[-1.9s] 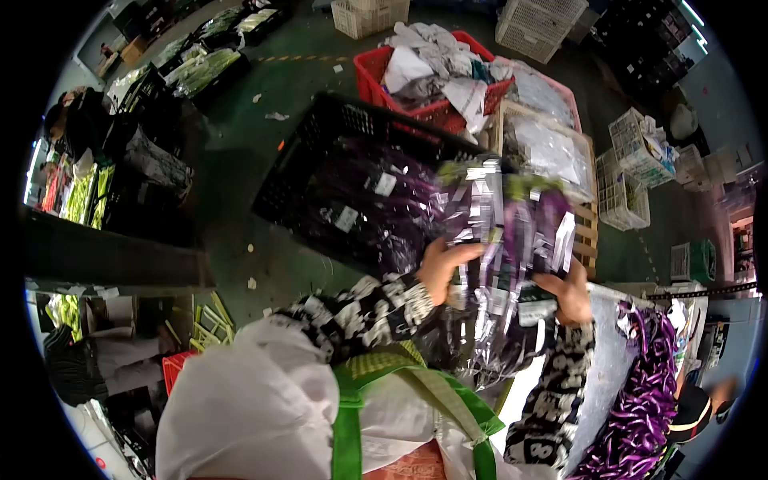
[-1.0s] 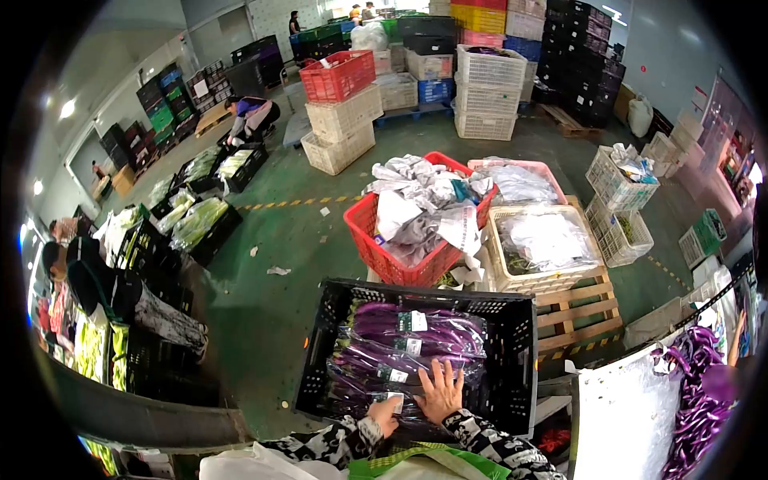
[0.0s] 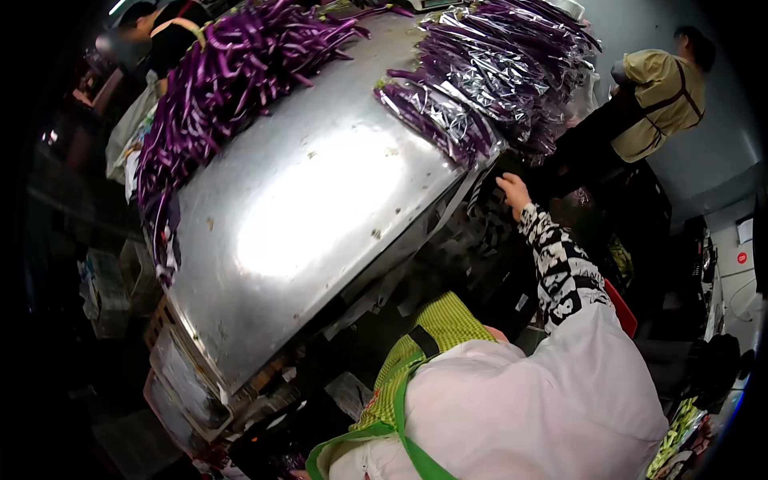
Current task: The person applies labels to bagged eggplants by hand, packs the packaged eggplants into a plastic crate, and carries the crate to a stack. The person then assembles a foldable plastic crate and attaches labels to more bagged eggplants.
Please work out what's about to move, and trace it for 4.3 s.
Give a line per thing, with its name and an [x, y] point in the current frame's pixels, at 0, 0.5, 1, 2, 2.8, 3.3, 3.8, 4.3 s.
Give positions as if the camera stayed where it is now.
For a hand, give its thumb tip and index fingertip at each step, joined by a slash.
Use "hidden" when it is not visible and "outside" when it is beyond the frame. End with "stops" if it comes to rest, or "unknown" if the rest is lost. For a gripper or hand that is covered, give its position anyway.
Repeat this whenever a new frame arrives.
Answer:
strip of labels: [470, 186] [493, 203] [499, 257] [422, 255] [404, 248] [408, 295] [341, 288] [403, 259]
bag of eggplants: [432, 120] [432, 120] [432, 120] [378, 152] [307, 184] [322, 188] [270, 185] [270, 185]
left hand: [284, 461]/[270, 470] [428, 207]/[417, 172] [494, 193]/[504, 176] [409, 229]/[412, 222] [370, 219]/[371, 218] [386, 281]/[385, 272] [332, 250]/[328, 248] [401, 205]/[396, 202]
right hand: [497, 178]/[502, 174] [519, 191]/[517, 195] [552, 247]/[547, 249] [395, 195]/[409, 152] [367, 205]/[361, 197] [312, 188]/[316, 172] [476, 85]/[488, 61] [515, 50]/[514, 36]

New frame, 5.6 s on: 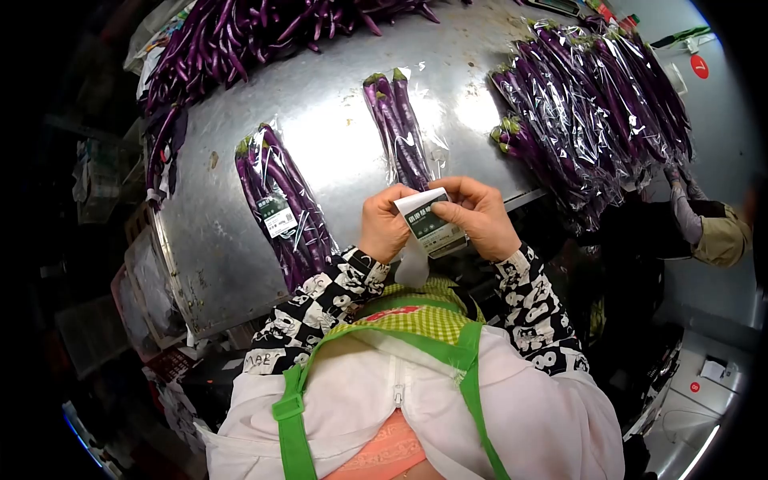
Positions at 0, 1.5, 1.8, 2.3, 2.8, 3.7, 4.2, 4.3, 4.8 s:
strip of labels: [426, 224] [434, 231] [458, 233] [434, 219] [433, 216] [426, 213] [418, 216] [412, 227] [420, 257]
bag of eggplants: hidden [622, 107] [590, 113] [387, 150] [339, 173] stops
bag of eggplants: hidden hidden hidden hidden hidden [508, 162] [485, 154] [486, 154] [428, 142]
left hand: [427, 202]/[422, 206] [443, 222]/[442, 218] [466, 227]/[466, 220] [425, 197]/[426, 199] [431, 202]/[428, 199] [420, 198]/[413, 195] [405, 189]/[398, 189] [398, 209]/[391, 208] [435, 249]/[430, 244]
right hand: [437, 205]/[430, 189] [622, 112]/[644, 117] [595, 102]/[601, 102] [428, 167]/[435, 155] [440, 203]/[435, 191] [425, 164]/[430, 125] [499, 181]/[515, 164] [493, 164]/[508, 154] [436, 174]/[457, 144]

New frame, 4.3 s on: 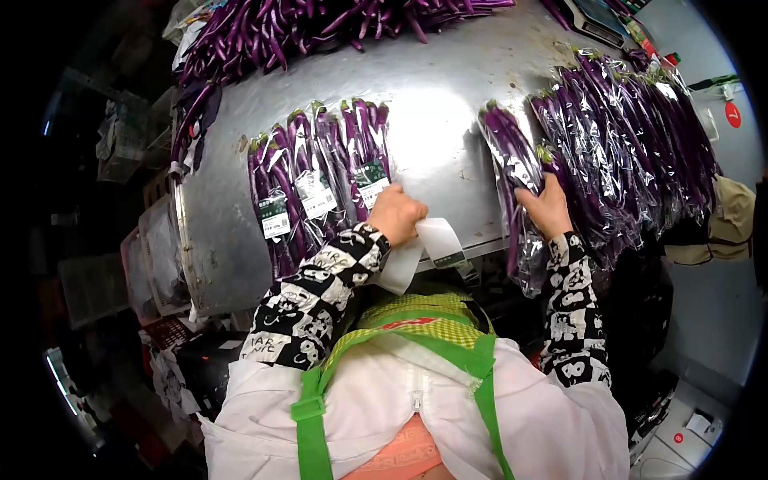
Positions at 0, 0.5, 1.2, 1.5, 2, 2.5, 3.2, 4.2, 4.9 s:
strip of labels: [432, 242] [436, 278] [438, 271] [432, 251] [429, 262] [404, 253] [418, 265] [411, 296] [451, 318]
bag of eggplants: [368, 170] [368, 170] [368, 170] [368, 170] [368, 170] [368, 170] [365, 185] [349, 161] [324, 201]
bag of eggplants: [516, 180] [460, 159] [437, 170] [440, 171] [440, 171] [439, 175] [433, 165] [433, 165] [380, 155]
left hand: [421, 222]/[414, 220] [452, 272]/[447, 267] [448, 268]/[450, 254] [437, 241]/[438, 236] [441, 280]/[422, 276] [385, 231]/[381, 227] [407, 245]/[405, 243] [416, 284]/[412, 274] [460, 317]/[471, 298]
right hand: [521, 192]/[537, 183] [463, 193]/[488, 166] [449, 217]/[474, 185] [447, 246]/[446, 224] [457, 177]/[457, 172] [442, 154]/[453, 135] [390, 183]/[392, 176] [397, 201]/[397, 178] [390, 186]/[409, 153]

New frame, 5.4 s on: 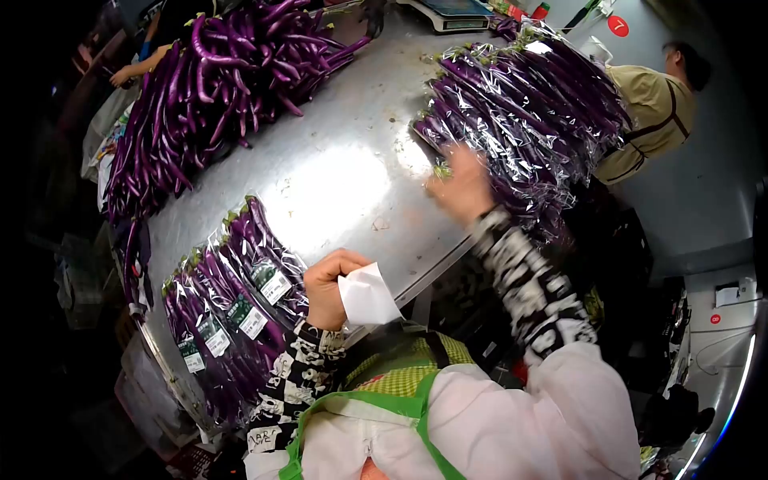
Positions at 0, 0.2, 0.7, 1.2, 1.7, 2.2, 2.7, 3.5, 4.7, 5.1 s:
strip of labels: [367, 298] [380, 276] [397, 297] [393, 290] [389, 295] [399, 325] [390, 297] [404, 287] [429, 303] [443, 303]
bag of eggplants: hidden [521, 134] [447, 124] [336, 214] [333, 218] [332, 219] [304, 258] stops
bag of eggplants: hidden hidden hidden hidden hidden hidden [501, 134] [364, 227] [350, 242] [350, 242]
left hand: [375, 276]/[369, 275] [371, 248]/[365, 233] [385, 288]/[381, 290] [384, 280]/[382, 280] [383, 276]/[380, 282] [389, 332]/[384, 330] [399, 290]/[391, 282] [393, 280]/[399, 279] [426, 295]/[424, 292] [441, 303]/[437, 300]
right hand: [426, 180]/[446, 149] [517, 131]/[546, 114] [449, 143]/[475, 146] [391, 246]/[404, 220] [395, 267]/[391, 259] [320, 226]/[326, 193] [501, 144]/[533, 130] [416, 228]/[419, 216] [410, 187]/[427, 147] [496, 135]/[505, 129]

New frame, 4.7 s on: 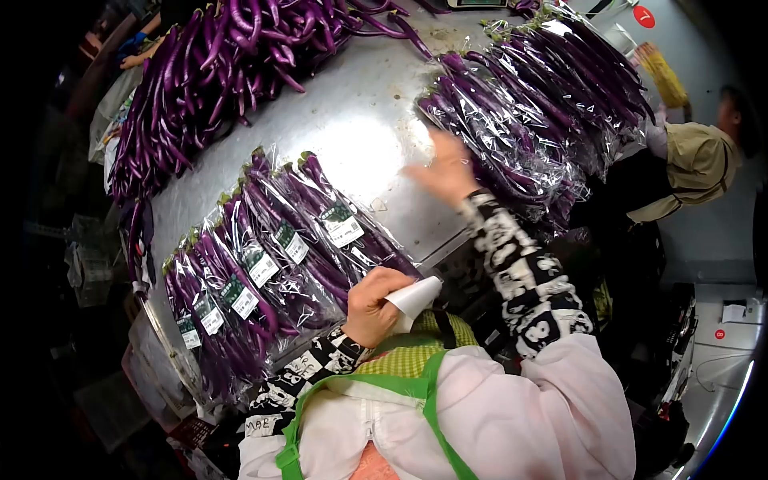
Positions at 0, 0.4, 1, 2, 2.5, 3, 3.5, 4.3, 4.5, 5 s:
strip of labels: [414, 298] [429, 299] [418, 281] [409, 286] [424, 304] [449, 304] [447, 355] [390, 310] stops
bag of eggplants: hidden [499, 115] [398, 202] [398, 202] [404, 212] stops
bag of eggplants: hidden hidden hidden hidden hidden [491, 133] [393, 195] [344, 235] [344, 235] [350, 244]
left hand: [412, 289]/[409, 286] [428, 299]/[423, 295] [409, 264]/[409, 269] [398, 271]/[399, 266] [405, 313]/[400, 311] [452, 301]/[446, 289] [456, 349]/[458, 338] [394, 289]/[389, 281] [387, 292]/[385, 295] [372, 333]/[361, 330]
right hand: [408, 169]/[428, 127] [506, 117]/[516, 112] [432, 244]/[432, 232] [414, 267]/[408, 260] [400, 204]/[404, 176] [482, 155]/[495, 143] [414, 236]/[427, 221] [398, 292]/[392, 280] [397, 290]/[393, 284] [342, 223]/[345, 199]

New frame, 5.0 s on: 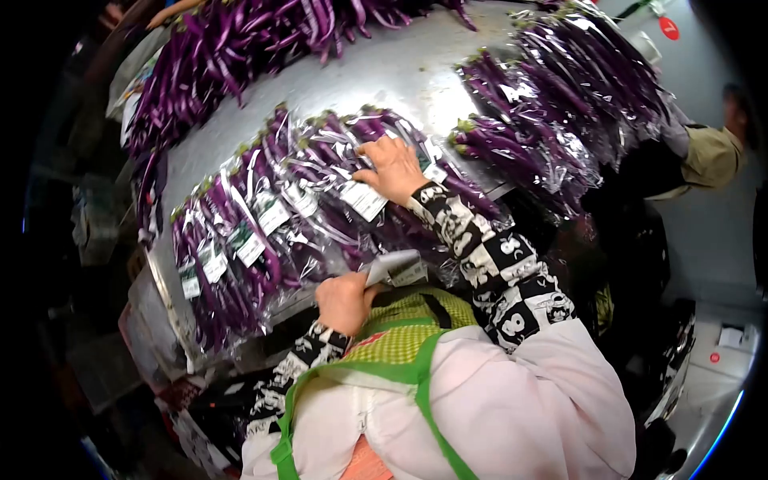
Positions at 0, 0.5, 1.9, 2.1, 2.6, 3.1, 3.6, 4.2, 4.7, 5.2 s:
strip of labels: [394, 269] [419, 282] [415, 242] [415, 243] [390, 278] [423, 268] [515, 282] [529, 194] [436, 116] hidden
bag of eggplants: [336, 210] [336, 210] [336, 210] [336, 210] [336, 210] [336, 210] [336, 210] [336, 210] [336, 210] [349, 200]
bag of eggplants: [430, 168] [430, 168] hidden hidden hidden hidden hidden hidden hidden [414, 195]
bag of eggplants: [514, 158] [520, 149] [419, 163] [419, 163] [416, 177] [427, 177] [427, 177] [427, 177] [427, 177] [415, 181]
bag of eggplants: hidden hidden hidden hidden hidden [501, 129] [501, 129] [527, 99] [485, 115] [481, 122]
left hand: [377, 288]/[366, 285] [424, 279]/[420, 269] [419, 226]/[403, 240] [417, 226]/[406, 239] [363, 290]/[361, 283] [423, 229]/[412, 216] [500, 264]/[503, 260] [517, 183]/[520, 172] [444, 124]/[419, 98] [378, 181]/[345, 192]
right hand: [360, 175]/[365, 152] [531, 175]/[535, 157] [428, 230]/[423, 213] [428, 223]/[423, 212] [408, 163]/[432, 133] [462, 267]/[422, 283] [538, 190]/[556, 170] [547, 121]/[550, 105] [492, 142]/[514, 115] [420, 170]/[443, 163]

